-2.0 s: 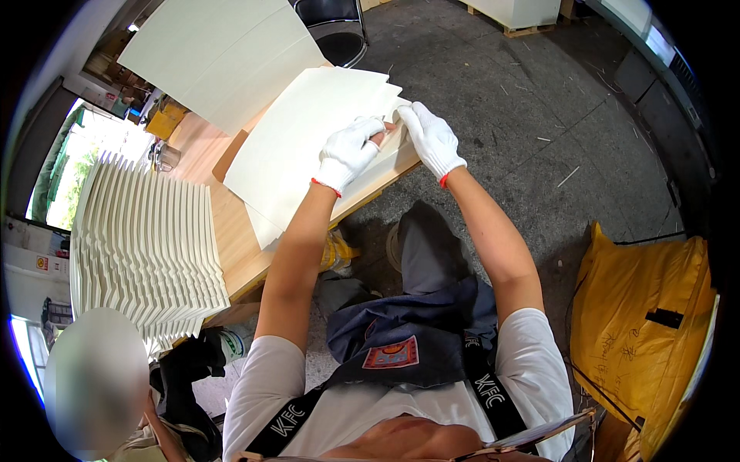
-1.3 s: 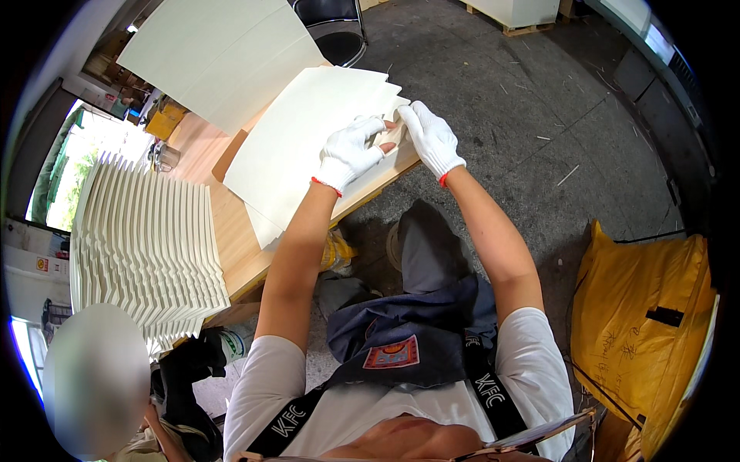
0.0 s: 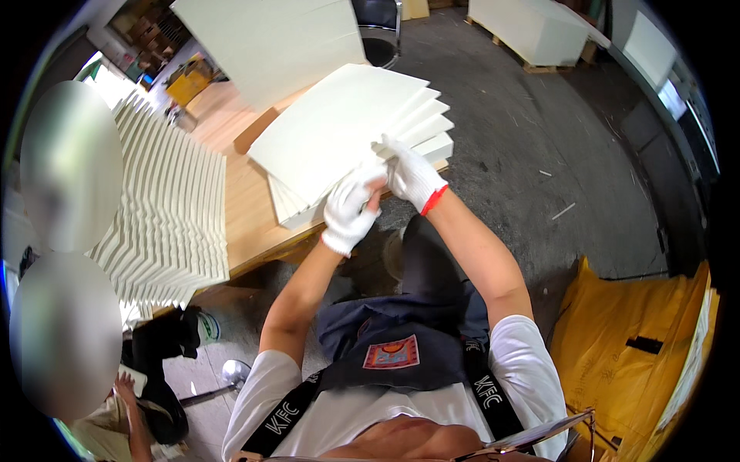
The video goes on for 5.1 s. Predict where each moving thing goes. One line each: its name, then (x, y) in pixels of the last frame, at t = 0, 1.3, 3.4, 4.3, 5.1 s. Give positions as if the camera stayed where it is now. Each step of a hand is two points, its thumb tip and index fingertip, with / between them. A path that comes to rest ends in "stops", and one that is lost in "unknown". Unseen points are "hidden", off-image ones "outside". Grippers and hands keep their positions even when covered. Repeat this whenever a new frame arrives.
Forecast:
fanned bunch of white paper sheets: (341, 131) (76, 178) hidden hidden hidden
left hand: (378, 192)/(383, 178) (94, 279)/(86, 257) (317, 214)/(306, 183) (408, 140)/(411, 132) (416, 142)/(419, 126)
right hand: (386, 136)/(376, 139) (169, 106)/(174, 117) (472, 119)/(461, 125) (429, 136)/(447, 131) (441, 116)/(439, 128)

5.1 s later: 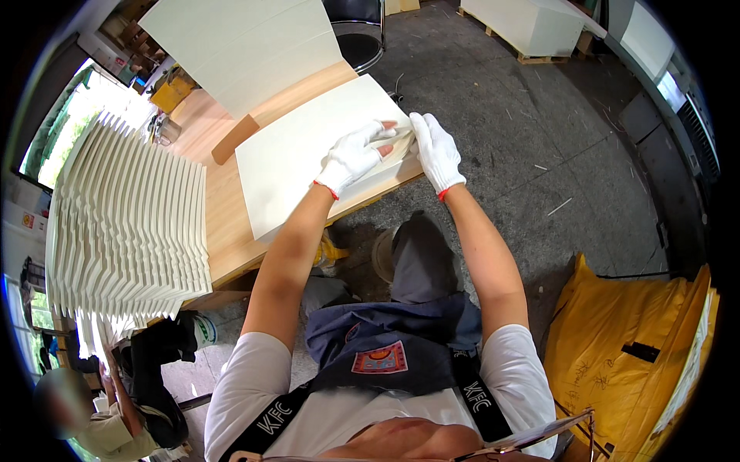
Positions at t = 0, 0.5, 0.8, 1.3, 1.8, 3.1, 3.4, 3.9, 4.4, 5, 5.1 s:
right hand: (415, 119)/(416, 131) (416, 122)/(413, 126) (415, 121)/(415, 128) (415, 122)/(415, 128) (414, 121)/(417, 132) (407, 145)/(426, 140) (414, 121)/(413, 132) stops

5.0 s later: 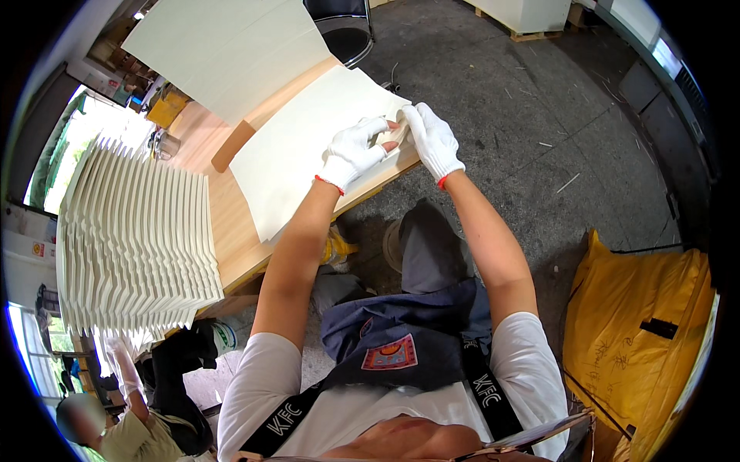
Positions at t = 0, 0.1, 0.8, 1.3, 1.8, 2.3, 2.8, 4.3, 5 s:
right hand: (408, 111)/(411, 120) (408, 111)/(411, 120) (407, 111)/(412, 120) (424, 115)/(436, 124) (404, 128)/(417, 124) (409, 110)/(410, 122) (410, 112)/(410, 121) (410, 113)/(412, 123) (409, 136)/(424, 136)

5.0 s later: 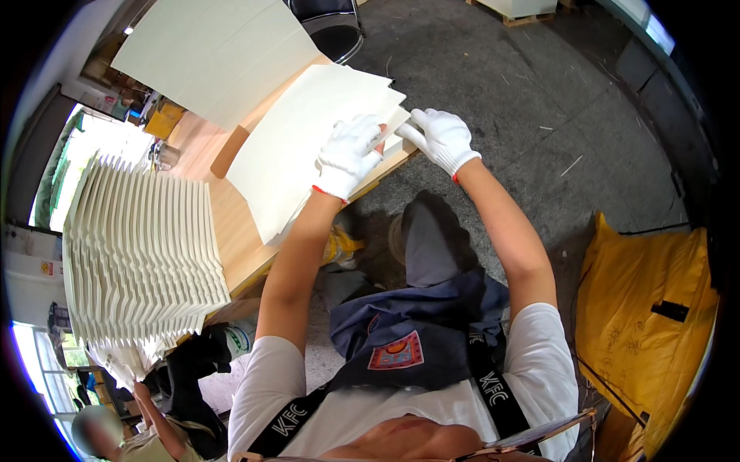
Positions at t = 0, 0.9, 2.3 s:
right hand: (402, 128)/(419, 127) (399, 106)/(403, 116) (401, 107)/(405, 115)

